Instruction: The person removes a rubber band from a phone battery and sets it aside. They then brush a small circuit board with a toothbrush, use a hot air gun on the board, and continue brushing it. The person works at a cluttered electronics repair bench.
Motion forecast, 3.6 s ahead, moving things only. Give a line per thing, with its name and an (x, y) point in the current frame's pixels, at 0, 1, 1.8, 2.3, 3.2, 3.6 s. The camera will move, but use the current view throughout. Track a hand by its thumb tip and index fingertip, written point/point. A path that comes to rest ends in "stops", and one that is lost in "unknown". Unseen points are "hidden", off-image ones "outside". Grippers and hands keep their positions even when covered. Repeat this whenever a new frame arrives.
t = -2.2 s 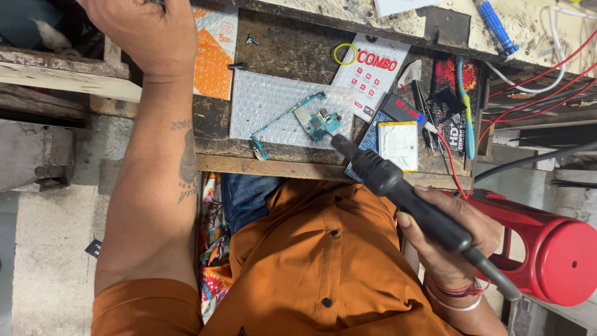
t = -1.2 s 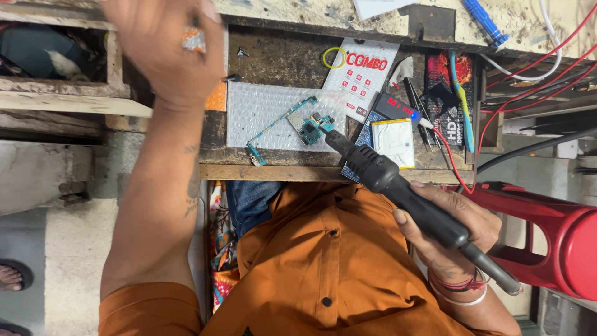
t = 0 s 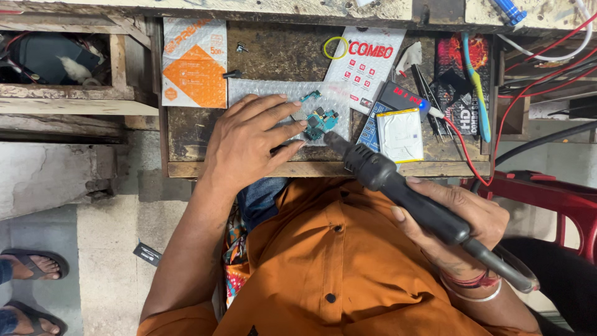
black hot air gun: (407, 197) (406, 195) (405, 197) (410, 197) outside outside
left hand: (299, 142)/(300, 125) (298, 140)/(298, 129) (297, 140)/(298, 129) (296, 141)/(297, 128) (295, 135)/(297, 106) (279, 139)/(281, 112)
right hand: (396, 207)/(417, 182) (395, 205)/(417, 181) (395, 203)/(415, 181) (399, 204)/(421, 181) outside outside

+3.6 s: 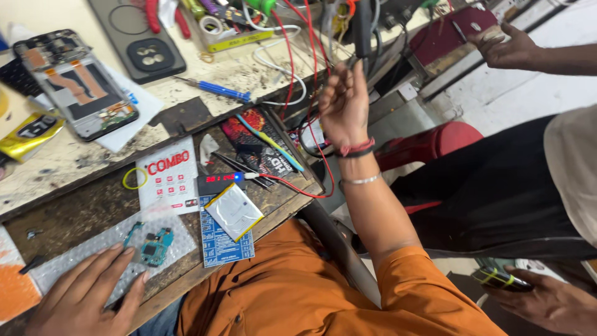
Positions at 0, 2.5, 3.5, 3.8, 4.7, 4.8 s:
blue and green toothbrush: (270, 143) (270, 143) (270, 143) (270, 143) (218, 239) (211, 237)
left hand: (139, 278)/(125, 254) outside (152, 285)/(132, 259) (147, 281)/(129, 257) (148, 278)/(143, 256) (148, 278)/(142, 256)
right hand: (363, 63)/(339, 66) (291, 195)/(273, 182) (346, 147)/(345, 143) (271, 130)/(277, 121) (252, 234)/(224, 230) (249, 239)/(216, 235)

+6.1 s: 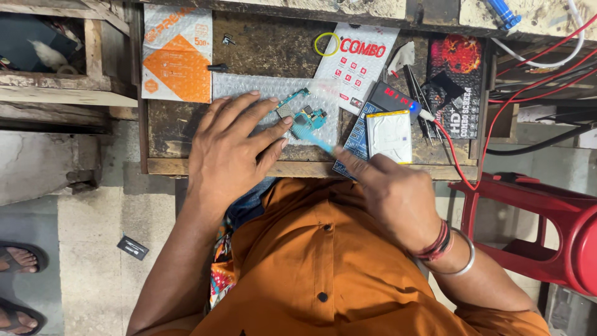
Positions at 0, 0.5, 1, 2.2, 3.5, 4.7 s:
blue and green toothbrush: (338, 153) (340, 151) (339, 141) (335, 153) (342, 146) (346, 144)

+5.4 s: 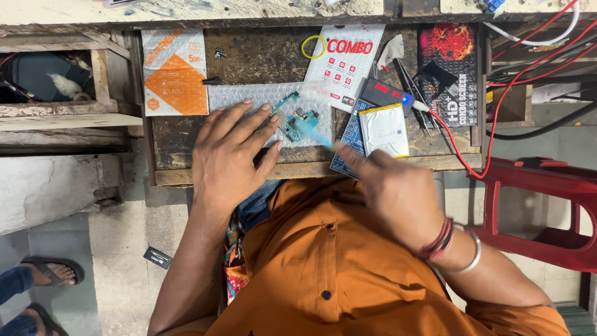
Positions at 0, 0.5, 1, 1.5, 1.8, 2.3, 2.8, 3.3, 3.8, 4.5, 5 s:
blue and green toothbrush: (336, 147) (330, 158) (334, 153) (342, 142) (338, 147) (335, 159) (340, 156) (344, 146) (349, 185) (353, 211) (380, 181)
left hand: (278, 143)/(275, 119) (278, 143)/(275, 119) (278, 142)/(276, 120) (279, 142)/(276, 120) (278, 143)/(276, 121) (278, 142)/(276, 121) (278, 142)/(276, 120) (278, 142)/(276, 120) (272, 144)/(271, 122) (263, 132)/(261, 101) (264, 132)/(264, 102)
right hand: (362, 181)/(336, 147) (362, 178)/(336, 147) (364, 174)/(339, 143) (364, 180)/(341, 146) (368, 174)/(339, 145) (362, 182)/(343, 150) (374, 172)/(348, 146) (369, 175)/(347, 147) (372, 201)/(360, 182) (368, 227)/(359, 207) (400, 207)/(386, 183)

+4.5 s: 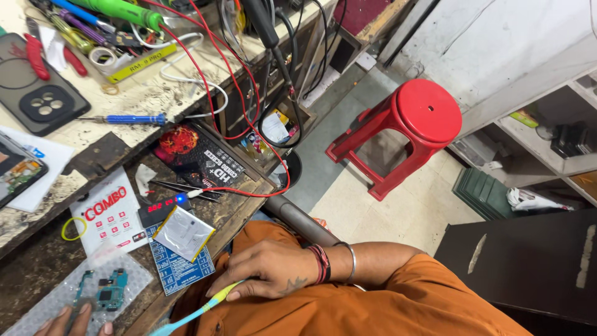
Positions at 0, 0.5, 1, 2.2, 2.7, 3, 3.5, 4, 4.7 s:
blue and green toothbrush: (210, 303) (196, 268) (178, 267) (157, 263) (163, 263) (162, 270) (167, 279) (171, 278) (154, 279)
left hand: (117, 304)/(89, 286) (121, 302)/(96, 282) (106, 318)/(87, 303) (103, 312)/(88, 297) stops
right hand: (233, 300)/(213, 294) (227, 269)/(204, 264) (215, 268)/(180, 261) (204, 266)/(151, 270) (208, 265)/(156, 268) (208, 267)/(158, 273) (209, 268)/(163, 272) (214, 268)/(166, 271) (197, 270)/(150, 275)

